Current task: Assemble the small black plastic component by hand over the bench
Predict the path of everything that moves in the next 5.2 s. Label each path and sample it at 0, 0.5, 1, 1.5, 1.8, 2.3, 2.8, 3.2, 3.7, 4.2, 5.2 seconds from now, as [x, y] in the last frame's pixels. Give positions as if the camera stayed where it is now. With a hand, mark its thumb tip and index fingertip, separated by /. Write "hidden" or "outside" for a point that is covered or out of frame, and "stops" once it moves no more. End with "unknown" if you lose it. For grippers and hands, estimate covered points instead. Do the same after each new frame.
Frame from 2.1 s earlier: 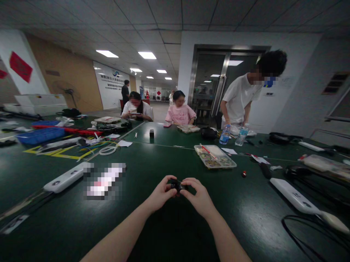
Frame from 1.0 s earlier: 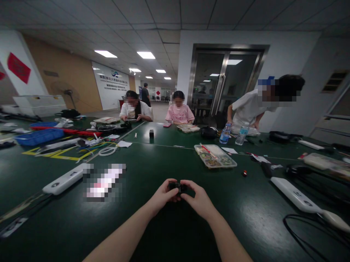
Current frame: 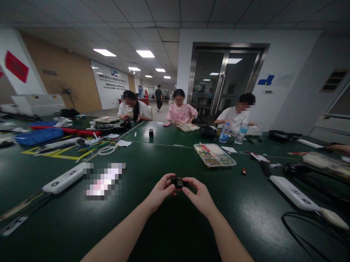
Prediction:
small dark insert piece: hidden hidden [182, 184] [193, 179] [199, 175] [195, 179] [180, 185] hidden hidden hidden [183, 185]
left hand: [176, 186]/[175, 175] [177, 188]/[175, 179] [178, 190]/[176, 178] [176, 187]/[175, 176] [176, 188]/[174, 176] [175, 187]/[174, 175] [177, 190]/[176, 179] [178, 191]/[176, 180] [168, 176]/[174, 175] stops
right hand: [183, 188]/[182, 180] [183, 190]/[181, 182] [183, 189]/[182, 183] [194, 181]/[192, 175] [200, 177]/[198, 171] [194, 182]/[193, 176] [181, 190]/[180, 185] [182, 194]/[178, 188] [184, 189]/[182, 177] [182, 194]/[178, 182] [184, 189]/[182, 184]

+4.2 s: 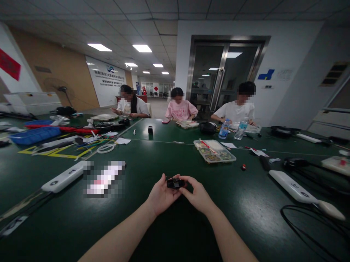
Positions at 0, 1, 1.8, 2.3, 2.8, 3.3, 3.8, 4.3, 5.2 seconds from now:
small dark insert piece: hidden [183, 181] [199, 172] hidden hidden hidden hidden hidden hidden
left hand: [167, 174]/[179, 175] [168, 173]/[179, 176] [167, 173]/[177, 175] [169, 175]/[179, 176] [169, 176]/[178, 177] [170, 175]/[179, 176] [171, 177]/[178, 178] [175, 192]/[177, 178] [174, 191]/[175, 181]
right hand: [182, 190]/[179, 178] [184, 185]/[182, 180] [199, 175]/[198, 169] [182, 188]/[179, 182] [177, 192]/[175, 186] [180, 189]/[177, 183] [179, 194]/[175, 181] [184, 190]/[181, 180] [180, 194]/[178, 186]

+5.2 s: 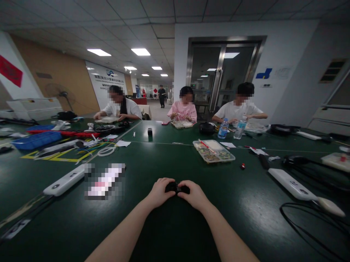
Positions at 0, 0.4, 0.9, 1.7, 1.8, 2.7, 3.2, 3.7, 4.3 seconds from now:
right hand: [180, 194]/[178, 187] [179, 193]/[177, 188] [179, 194]/[177, 188] [179, 194]/[177, 188] [180, 192]/[179, 187] [193, 179]/[191, 173] [190, 180]/[190, 176] [180, 191]/[177, 186] [179, 191]/[178, 184]

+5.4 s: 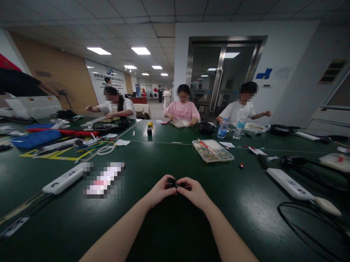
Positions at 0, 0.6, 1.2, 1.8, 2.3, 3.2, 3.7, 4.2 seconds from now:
small dark insert piece: hidden hidden hidden hidden hidden hidden [183, 178] [192, 173]
right hand: [178, 189]/[176, 184] [178, 187]/[176, 183] [180, 187]/[178, 180] [180, 184]/[178, 178] [178, 187]/[177, 181] [179, 187]/[178, 181] [183, 181]/[182, 177] [191, 175]/[191, 170]

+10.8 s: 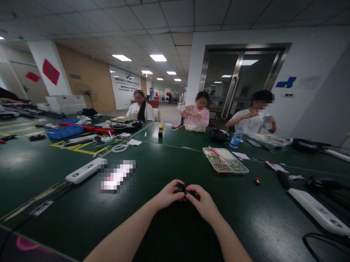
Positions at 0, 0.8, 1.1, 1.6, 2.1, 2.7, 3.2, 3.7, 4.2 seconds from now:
right hand: [188, 196]/[185, 191] [203, 182]/[202, 176] [204, 183]/[205, 175] [198, 187]/[197, 183] [187, 194]/[185, 189] [186, 195]/[184, 190] [189, 196]/[188, 184] stops

